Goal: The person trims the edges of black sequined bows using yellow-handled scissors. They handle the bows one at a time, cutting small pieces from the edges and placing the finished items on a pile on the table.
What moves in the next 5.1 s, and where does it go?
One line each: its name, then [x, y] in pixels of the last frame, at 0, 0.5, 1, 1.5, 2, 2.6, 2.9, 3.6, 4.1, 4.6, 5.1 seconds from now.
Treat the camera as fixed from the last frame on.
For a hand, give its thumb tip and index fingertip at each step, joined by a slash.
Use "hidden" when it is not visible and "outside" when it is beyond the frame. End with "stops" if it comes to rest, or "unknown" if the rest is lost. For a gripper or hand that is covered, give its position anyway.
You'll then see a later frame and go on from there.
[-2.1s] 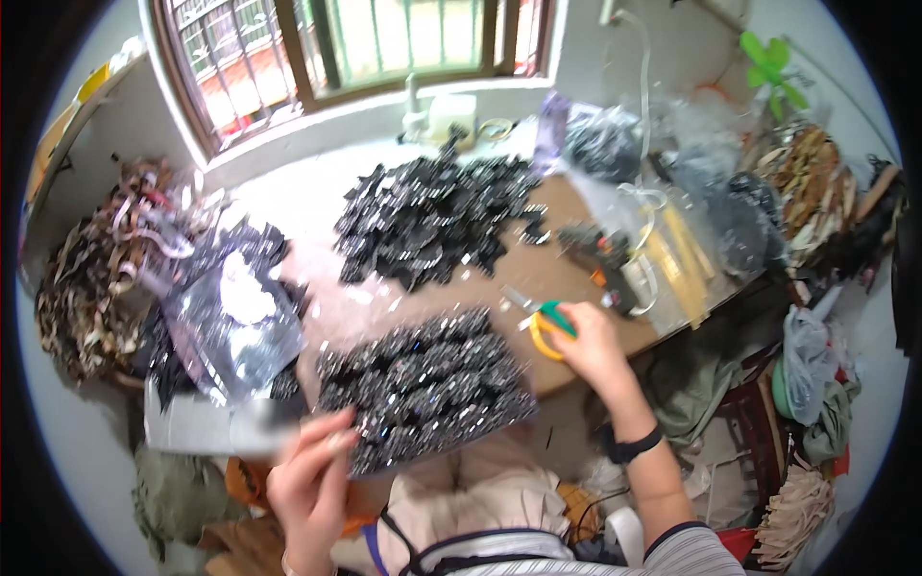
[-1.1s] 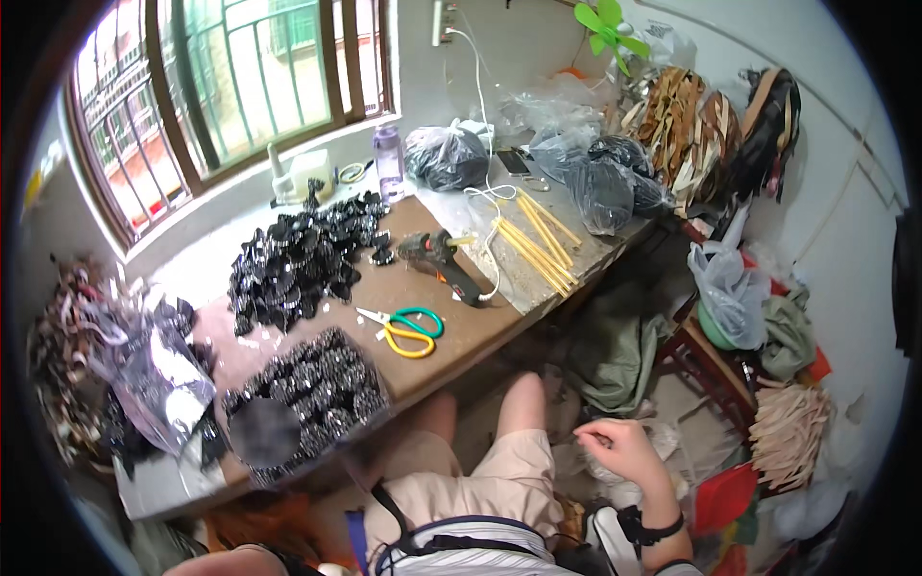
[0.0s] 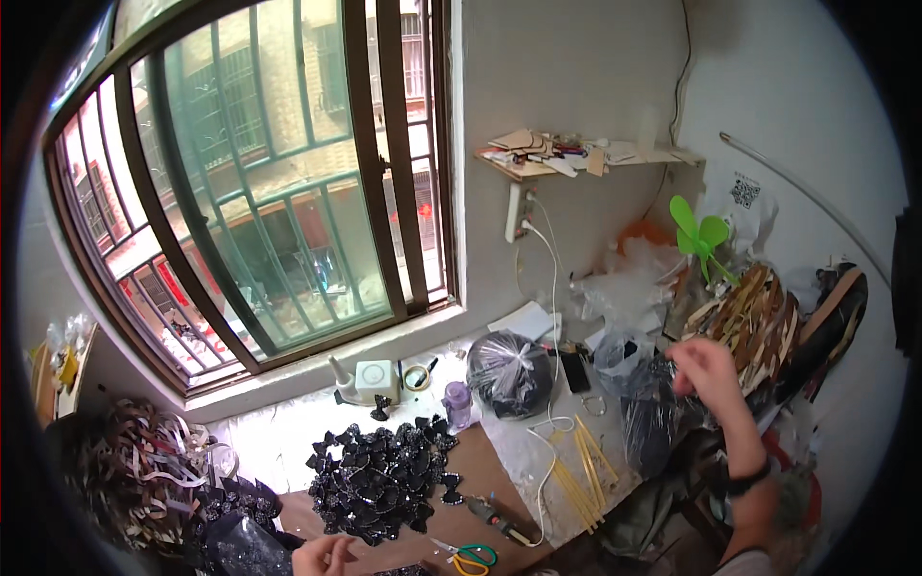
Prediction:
red and blue handled pliers: hidden hidden hidden [627, 218] [503, 544] outside outside outside outside stops
left hand: [346, 544]/[348, 541] outside outside outside outside outside outside outside outside outside outside
right hand: [677, 360]/[670, 363] [604, 163]/[596, 158] [593, 154]/[593, 151] [624, 212]/[610, 199] [511, 555]/[490, 540] outside outside outside outside stops

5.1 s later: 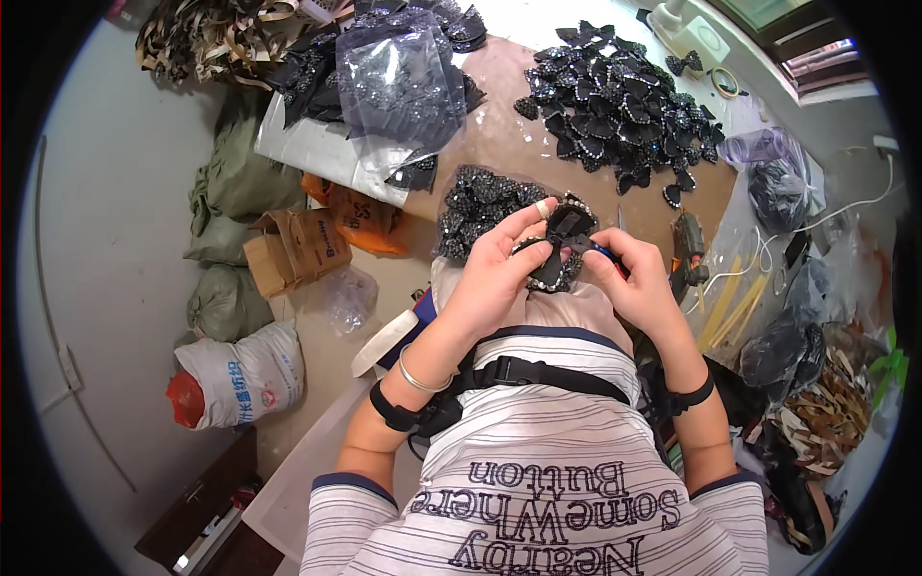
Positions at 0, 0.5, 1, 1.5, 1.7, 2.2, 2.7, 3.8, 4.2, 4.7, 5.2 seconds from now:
red and blue handled pliers: [599, 251] [587, 253] [577, 266] [572, 279] [569, 291] [580, 296] [584, 290] [622, 278] [610, 273] [595, 267] [589, 269]
black sequined bow: [559, 240] [551, 247] [547, 263] [538, 260] [544, 263] [555, 262] [558, 257] [598, 125] hidden hidden hidden
black sequined bow: hidden hidden hidden [572, 216] [572, 216] [572, 216] [572, 216] [572, 216] [565, 219] [558, 243] [550, 252]
left hand: [549, 244]/[553, 203] [542, 255]/[547, 214] [540, 269]/[541, 220] [528, 274]/[540, 239] [529, 274]/[543, 233] [536, 278]/[548, 229] [536, 270]/[553, 231] [594, 155]/[574, 136] [557, 228]/[554, 211] [548, 250]/[548, 236] [536, 257]/[538, 242]
right hand: [586, 259]/[593, 248] [577, 265]/[590, 255] [568, 270]/[571, 282] [569, 269]/[564, 296] [566, 279]/[565, 311] [577, 273]/[575, 311] [582, 267]/[577, 304] [625, 262]/[615, 293] [617, 265]/[609, 284] [574, 257]/[581, 269] [569, 263]/[584, 273]

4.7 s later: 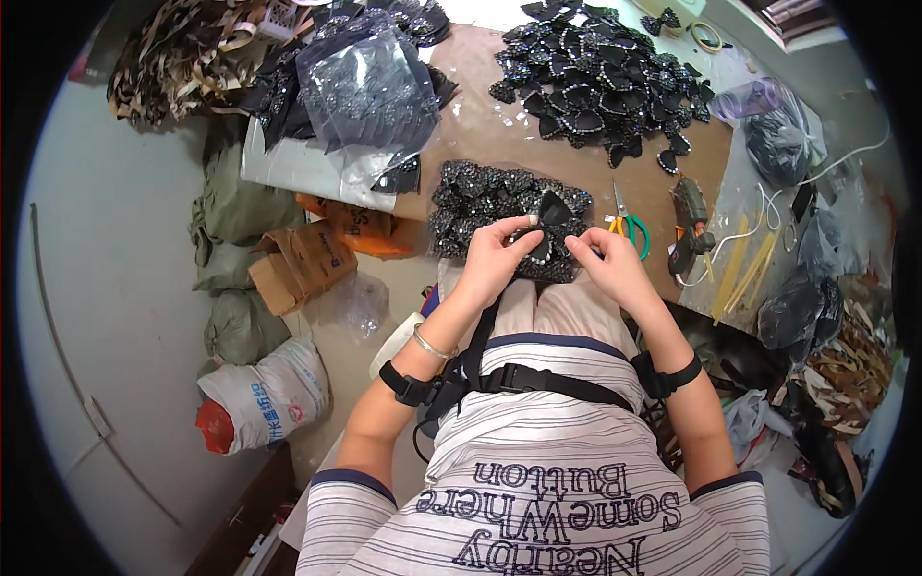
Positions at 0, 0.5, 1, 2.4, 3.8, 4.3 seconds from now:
red and blue handled pliers: [594, 249] [585, 254] [582, 253] [590, 272] [594, 265] [596, 268]
black sequined bow: [550, 230] [542, 242] [544, 246] [553, 239] [565, 236] [572, 242]
left hand: [542, 238]/[540, 223] [529, 249]/[530, 231] [533, 253]/[540, 242] [534, 243]/[540, 229] [547, 243]/[556, 231] [553, 248]/[560, 236]
right hand: [570, 242]/[580, 252] [563, 251]/[582, 258] [566, 258]/[583, 250] [579, 249]/[584, 286] [589, 237]/[590, 278] [591, 245]/[593, 279]

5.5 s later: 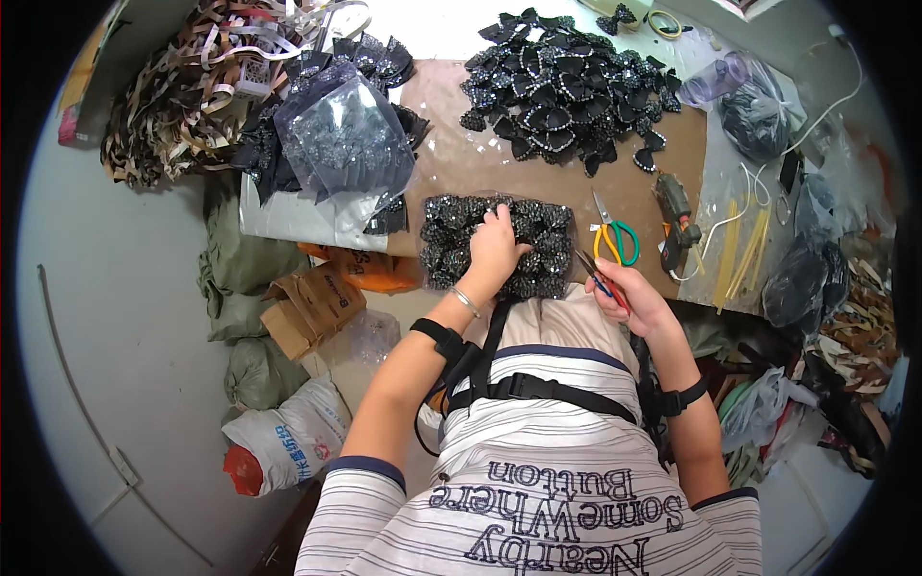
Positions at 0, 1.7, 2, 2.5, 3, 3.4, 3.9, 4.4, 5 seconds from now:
red and blue handled pliers: [601, 281] [562, 241] [555, 229] [550, 217] [575, 246] [571, 243] [561, 245] [564, 262] [577, 262]
black sequined bow: [500, 219] [538, 254] [533, 252] [521, 247] [523, 236] [535, 240] [536, 246] [528, 239] [536, 238]
left hand: [521, 236]/[501, 216] [524, 269]/[525, 248] [523, 265]/[527, 248] [512, 260]/[514, 242] [514, 253]/[516, 232] [524, 256]/[526, 234] [521, 258]/[526, 234] [519, 257]/[516, 233] [527, 256]/[525, 234]
right hand: [603, 260]/[594, 291] [538, 252]/[551, 238] [534, 238]/[545, 242] [534, 227]/[544, 229] [554, 249]/[572, 244] [551, 247]/[565, 243] [556, 245]/[561, 263] [554, 250]/[561, 278] [566, 243]/[574, 275]

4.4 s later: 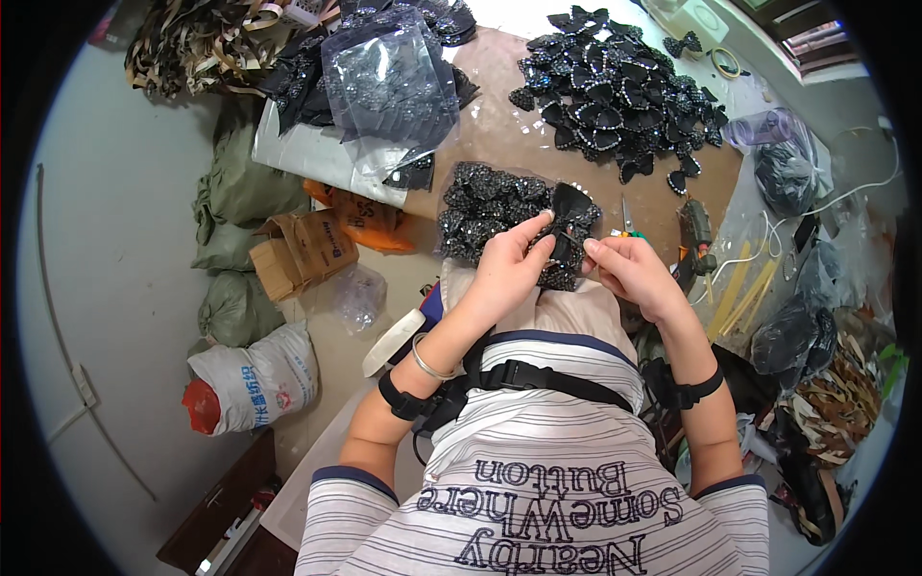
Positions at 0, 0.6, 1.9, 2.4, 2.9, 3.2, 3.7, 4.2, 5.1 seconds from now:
red and blue handled pliers: [596, 256] [610, 260] [657, 234] [625, 235] [588, 235] [599, 227] [601, 259] [611, 260] [596, 270]
black sequined bow: hidden hidden hidden [526, 211] [560, 253] [560, 253] [560, 245] [569, 254] [566, 243]
left hand: [551, 241]/[551, 217] [561, 242]/[561, 220] [563, 154]/[544, 144] [525, 208]/[531, 203] [556, 244]/[573, 249] [555, 244]/[572, 250] [548, 234]/[567, 235] [556, 244]/[582, 245] [554, 239]/[574, 236]
right hand: [590, 242]/[588, 272] [604, 239]/[602, 272] [663, 214]/[641, 232] [624, 240]/[607, 246] [570, 240]/[580, 232] [578, 231]/[587, 232] [589, 265]/[602, 264] [590, 261]/[599, 265] [595, 263]/[599, 293]

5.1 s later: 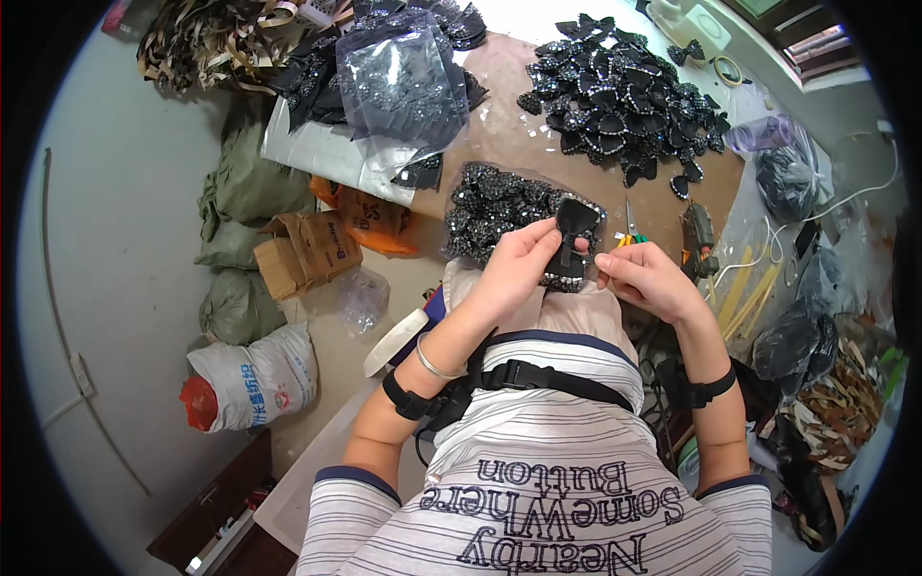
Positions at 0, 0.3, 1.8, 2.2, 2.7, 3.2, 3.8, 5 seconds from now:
red and blue handled pliers: [601, 266] [606, 269] [637, 283] [610, 264] [607, 266] [596, 263] [598, 279] [651, 280]
black sequined bow: hidden hidden [544, 210] [560, 244] [571, 256] [573, 254] [570, 251] hidden
left hand: [560, 234]/[580, 232] [563, 235]/[581, 233] [564, 223]/[543, 198] [560, 243]/[559, 226] [560, 263]/[571, 232] [558, 263]/[574, 229] [552, 261]/[565, 226] [585, 178]/[572, 170]
right hand: [600, 259]/[603, 289] [603, 259]/[605, 290] [640, 260]/[625, 287] [592, 258]/[599, 268] [588, 272]/[602, 269] [588, 265]/[593, 279] [596, 265]/[598, 299] [654, 259]/[639, 287]

